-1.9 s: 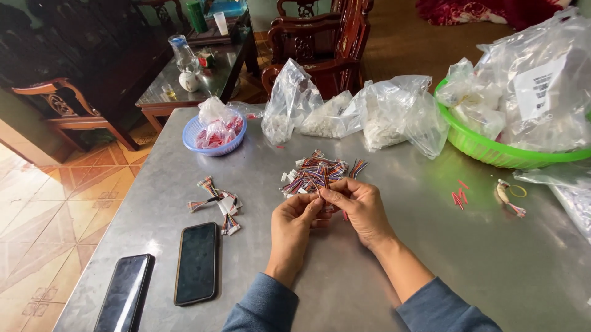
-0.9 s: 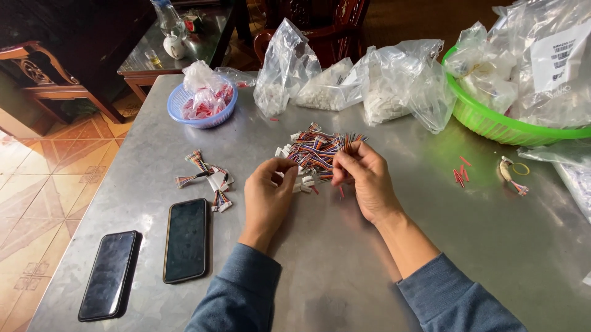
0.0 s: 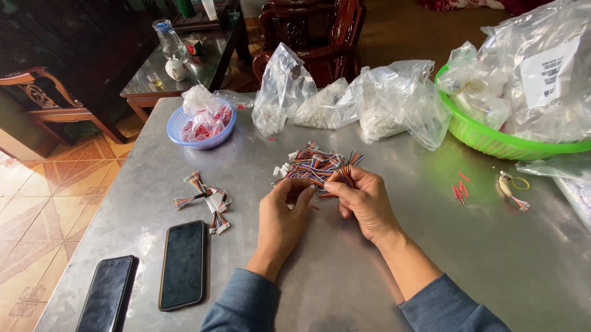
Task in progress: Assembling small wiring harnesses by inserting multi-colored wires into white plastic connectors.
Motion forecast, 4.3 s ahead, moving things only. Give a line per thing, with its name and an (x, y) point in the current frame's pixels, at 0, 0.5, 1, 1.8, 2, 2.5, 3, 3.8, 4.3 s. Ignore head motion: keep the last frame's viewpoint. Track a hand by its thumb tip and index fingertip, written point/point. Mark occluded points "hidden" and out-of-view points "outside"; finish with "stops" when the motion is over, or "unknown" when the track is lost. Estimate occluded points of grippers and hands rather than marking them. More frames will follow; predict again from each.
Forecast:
multi-colored wire harness: (344, 176) (337, 182) (337, 183) (330, 185) (328, 186) (329, 185) (330, 184) (328, 184) (325, 184)
left hand: (312, 192)/(312, 186) (304, 189)/(309, 173) (309, 189)/(312, 174) (310, 192)/(314, 178) (308, 192)/(312, 178) (313, 186)/(316, 183) stops
right hand: (324, 185)/(329, 182) (321, 191)/(323, 189) (324, 192)/(325, 189) (322, 195)/(322, 191) (317, 194)/(318, 192) (318, 195)/(320, 192) (323, 193)/(330, 191) (324, 192)/(327, 192) (319, 197)/(323, 192)

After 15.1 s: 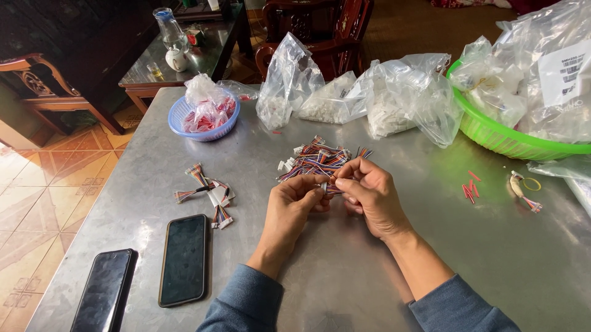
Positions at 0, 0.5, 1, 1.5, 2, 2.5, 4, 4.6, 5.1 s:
multi-colored wire harness: (334, 187) (331, 186) (334, 189) (332, 190) (335, 178) (394, 176) (412, 187) stops
white plastic connector: (324, 186) (325, 187) (326, 187) (325, 187) hidden hidden (393, 172) stops
multi-colored wire harness: hidden hidden hidden hidden hidden hidden (331, 183) (327, 177) (346, 177)
left hand: (323, 192)/(328, 179) (324, 184)/(327, 180) (323, 187)/(328, 181) (321, 187)/(327, 178) (319, 187)/(316, 169) (303, 200)/(299, 195) (330, 200)/(327, 207) (325, 191)/(328, 200) (322, 197)/(320, 202)
right hand: (336, 182)/(339, 179) (330, 188)/(333, 186) (337, 184)/(340, 185) (333, 187)/(336, 188) (342, 177)/(343, 174) (376, 171)/(377, 172) (325, 187)/(330, 190) (326, 185)/(328, 191) (341, 171)/(338, 176)

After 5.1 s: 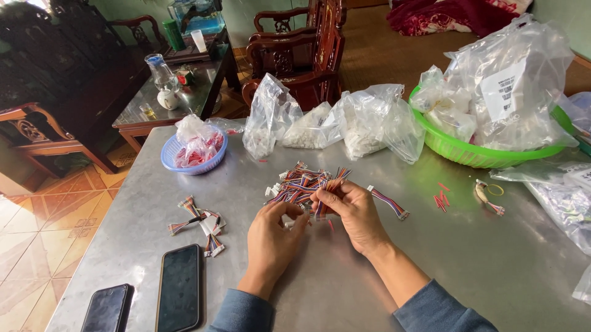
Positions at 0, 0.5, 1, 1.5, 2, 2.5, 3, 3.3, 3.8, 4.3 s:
left hand: (306, 218)/(304, 222) (303, 211)/(305, 211) (299, 209)/(300, 201) (300, 207)/(303, 193) (303, 210)/(307, 193) (300, 208)/(304, 194) (304, 203)/(305, 194) (306, 201)/(306, 197) (306, 199)/(308, 198) (304, 209)/(307, 194)
right hand: (319, 192)/(317, 197) (319, 201)/(322, 203) (310, 207)/(314, 206) (312, 212)/(316, 210) (309, 213)/(312, 211) (310, 210)/(312, 207) (309, 209)/(310, 204) (307, 208)/(310, 201) (308, 204)/(314, 200) (313, 206)/(317, 204)

